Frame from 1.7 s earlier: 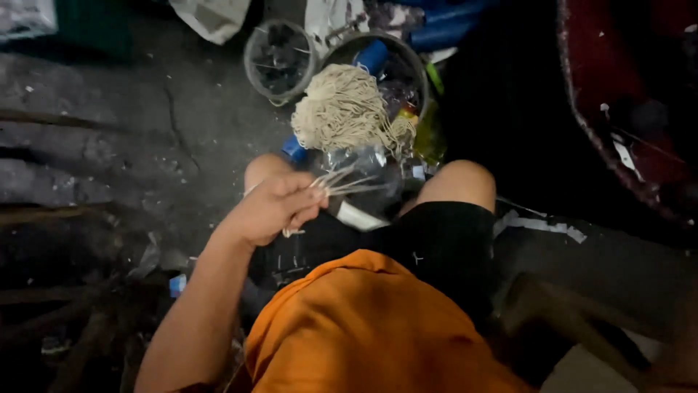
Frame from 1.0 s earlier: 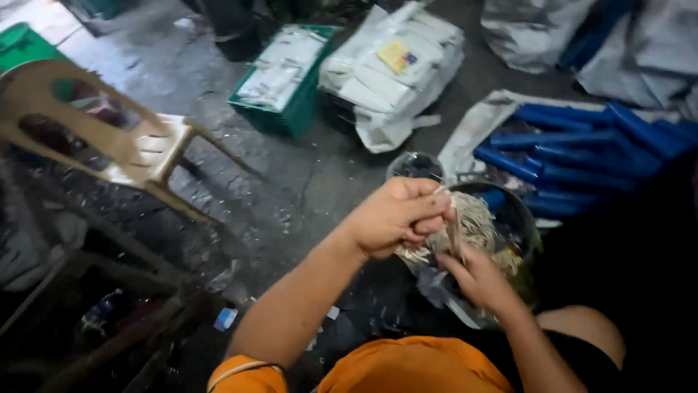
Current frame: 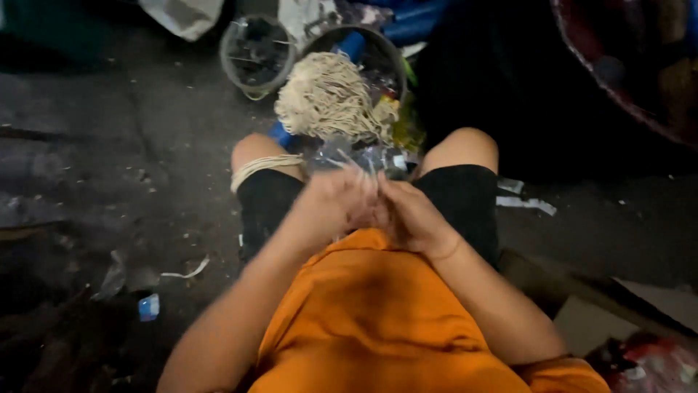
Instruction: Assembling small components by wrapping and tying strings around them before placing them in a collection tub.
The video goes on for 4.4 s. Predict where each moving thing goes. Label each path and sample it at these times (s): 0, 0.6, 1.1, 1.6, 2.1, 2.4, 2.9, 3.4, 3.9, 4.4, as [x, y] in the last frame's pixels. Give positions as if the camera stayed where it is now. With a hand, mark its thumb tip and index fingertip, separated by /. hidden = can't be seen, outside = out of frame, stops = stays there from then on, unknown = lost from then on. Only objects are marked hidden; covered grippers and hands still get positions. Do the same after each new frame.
bunch of strings tied to small plastic-wrapped pieces: [358, 169] [427, 148] [500, 145] [510, 166] [518, 173] [511, 174] [517, 177] [501, 179] [387, 178] [340, 157]
left hand: [372, 187]/[367, 198] [421, 247]/[423, 236] [445, 160]/[462, 137] [425, 161]/[433, 164] [479, 181]/[471, 186] [443, 172]/[448, 172] [483, 192]/[471, 182] [448, 199]/[437, 199] [405, 181]/[419, 186] [350, 156]/[351, 172]
right hand: [382, 181]/[370, 198] [460, 153]/[458, 165] [544, 150]/[523, 168] [586, 180]/[561, 191] [569, 181]/[549, 199] [584, 184]/[567, 193] [571, 183]/[576, 213] [541, 177]/[555, 213] [411, 234]/[421, 249] [370, 210]/[382, 222]

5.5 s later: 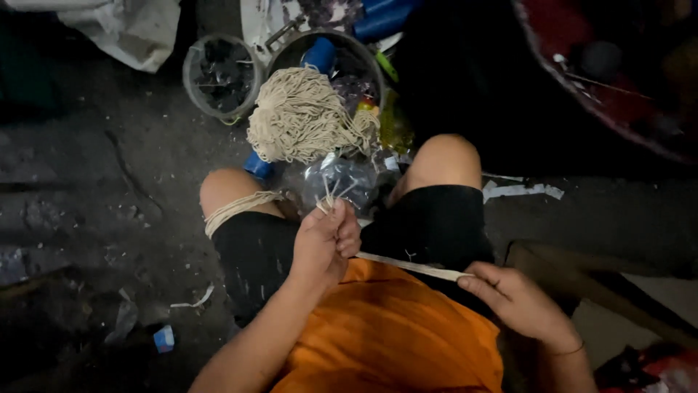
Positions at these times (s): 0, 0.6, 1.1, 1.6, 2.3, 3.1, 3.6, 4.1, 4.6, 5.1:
bunch of strings tied to small plastic-wrapped pieces: [336, 196] [352, 219] [361, 166] [281, 191] [471, 232] [473, 231] [472, 229] [460, 244] [492, 228] [451, 234]
left hand: [337, 202]/[343, 218] [339, 222]/[330, 242] unknown
right hand: [463, 279]/[469, 296] [474, 277]/[470, 268] [404, 241]/[390, 225] [366, 267]/[357, 262] [483, 285]/[476, 273] [481, 255]/[478, 253] [477, 254]/[482, 254] [476, 372]/[470, 362] [503, 265]/[493, 263] [467, 261]/[468, 252]

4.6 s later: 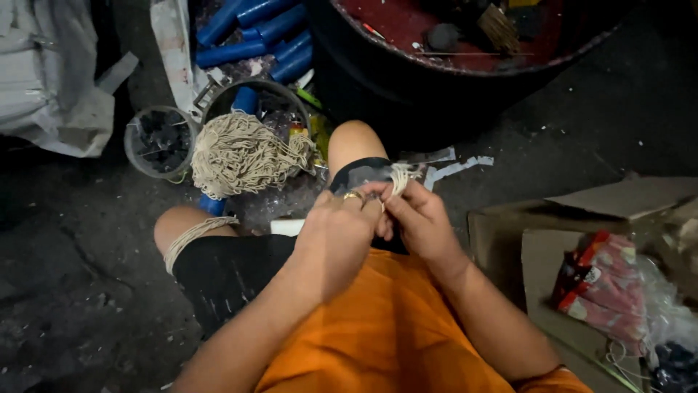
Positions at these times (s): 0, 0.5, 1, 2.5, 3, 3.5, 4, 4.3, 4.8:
bunch of strings tied to small plastic-wrapped pieces: [395, 181] [370, 200] [379, 200] [433, 150] outside outside outside hidden hidden
left hand: [373, 216]/[376, 211] [363, 207]/[367, 195] [356, 197]/[361, 205] [303, 211]/[298, 190] [281, 224]/[279, 222] [282, 228]/[280, 225] [246, 209]/[247, 206] [127, 122]/[142, 123] [188, 124]/[179, 125]
right hand: [386, 192]/[380, 195] [371, 206]/[372, 200] [376, 213]/[377, 197] [476, 127]/[479, 109] outside outside outside [338, 150]/[332, 142] [278, 139]/[279, 134]

